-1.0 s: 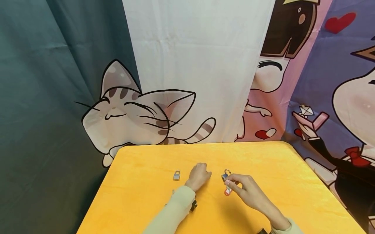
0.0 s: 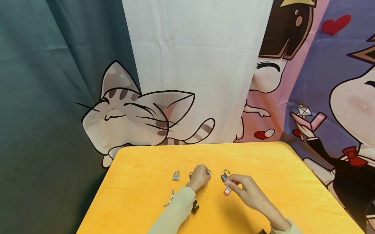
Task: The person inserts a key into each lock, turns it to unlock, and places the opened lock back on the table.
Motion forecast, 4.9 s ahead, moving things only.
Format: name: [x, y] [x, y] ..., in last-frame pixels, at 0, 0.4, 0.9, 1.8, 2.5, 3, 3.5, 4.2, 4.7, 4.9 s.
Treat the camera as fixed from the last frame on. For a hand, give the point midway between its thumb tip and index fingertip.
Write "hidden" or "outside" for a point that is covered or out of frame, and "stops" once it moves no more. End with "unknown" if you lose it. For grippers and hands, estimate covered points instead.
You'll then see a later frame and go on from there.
small blue padlock: [208, 172] [209, 166] [205, 158] [200, 154] [197, 157] [198, 158] stops
small silver keys on a ring: [226, 181] [227, 178] [225, 175] [210, 173] [203, 172] stops
left hand: [208, 178] [212, 169] [209, 160] [203, 155] [198, 155] [198, 157] stops
right hand: [225, 186] [226, 182] [224, 178] [208, 174] [201, 172] stops

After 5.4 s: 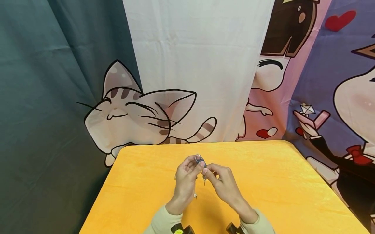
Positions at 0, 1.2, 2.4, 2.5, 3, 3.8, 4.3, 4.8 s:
small blue padlock: [201, 161] [202, 163] [198, 166] [198, 167] [197, 175] [199, 178] stops
left hand: [202, 161] [205, 165] [201, 168] [201, 169] [201, 177] [200, 181] stops
right hand: [202, 173] [204, 175] [209, 169] [209, 169] [203, 176] [205, 180] [206, 182] [209, 184]

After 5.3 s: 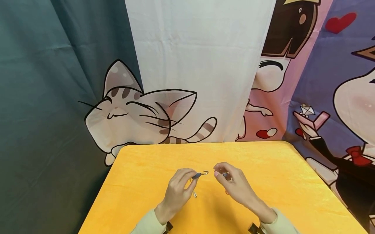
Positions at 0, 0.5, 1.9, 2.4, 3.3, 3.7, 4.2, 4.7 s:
small blue padlock: [198, 175] [204, 171] [214, 175] stops
small silver keys on a ring: hidden [204, 181] [215, 185] stops
left hand: [199, 177] [206, 173] [216, 178] [213, 175] [210, 167] [207, 167] [198, 168] [193, 172]
right hand: [213, 172] [220, 173] [217, 192] [219, 193] [217, 183] [214, 179] [212, 170] [202, 173]

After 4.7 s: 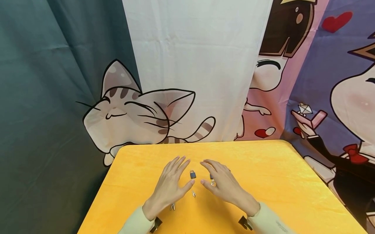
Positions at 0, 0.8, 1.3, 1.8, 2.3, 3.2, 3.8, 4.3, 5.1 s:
small single silver key: [194, 195] [194, 195] [194, 194] [194, 193] [194, 193] [199, 180] [206, 170] [207, 169] [203, 176]
left hand: [192, 171] [190, 175] [189, 176] [188, 177] [187, 178] [187, 176] [189, 172] [195, 171] [201, 175]
right hand: [200, 173] [193, 190] [193, 197] [194, 196] [194, 197] [199, 183] [207, 174] [209, 174] [205, 180]

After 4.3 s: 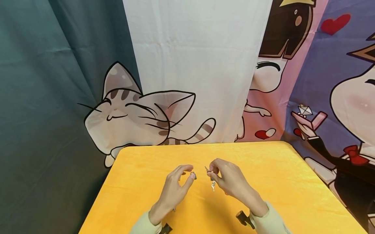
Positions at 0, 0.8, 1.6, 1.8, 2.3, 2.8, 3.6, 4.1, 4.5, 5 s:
small single silver key: [207, 170] [203, 177] [200, 177] [200, 178] [200, 178] [205, 176] [209, 175] stops
left hand: [195, 172] [201, 176] [199, 177] [199, 177] [199, 177] [196, 167] [194, 170] [192, 176] [192, 177] [195, 179]
right hand: [209, 175] [205, 181] [200, 181] [197, 183] [198, 184] [205, 182] [211, 183] stops

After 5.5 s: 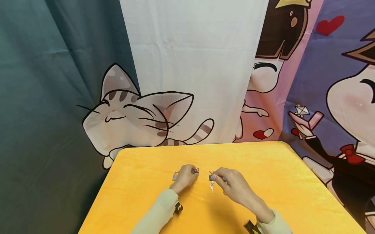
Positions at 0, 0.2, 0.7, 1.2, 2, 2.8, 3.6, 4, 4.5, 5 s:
blue padlock: [196, 170] [197, 168] [196, 161] [194, 157] [192, 157] [193, 160] [197, 164] stops
small single silver key: [211, 173] [211, 170] [210, 167] [206, 168] [199, 167] [199, 168] [201, 170] stops
left hand: [198, 176] [199, 170] [198, 162] [197, 159] [193, 159] [194, 162] [196, 166] [197, 167] stops
right hand: [212, 180] [212, 177] [210, 175] [206, 175] [200, 174] [199, 175] [199, 175] stops

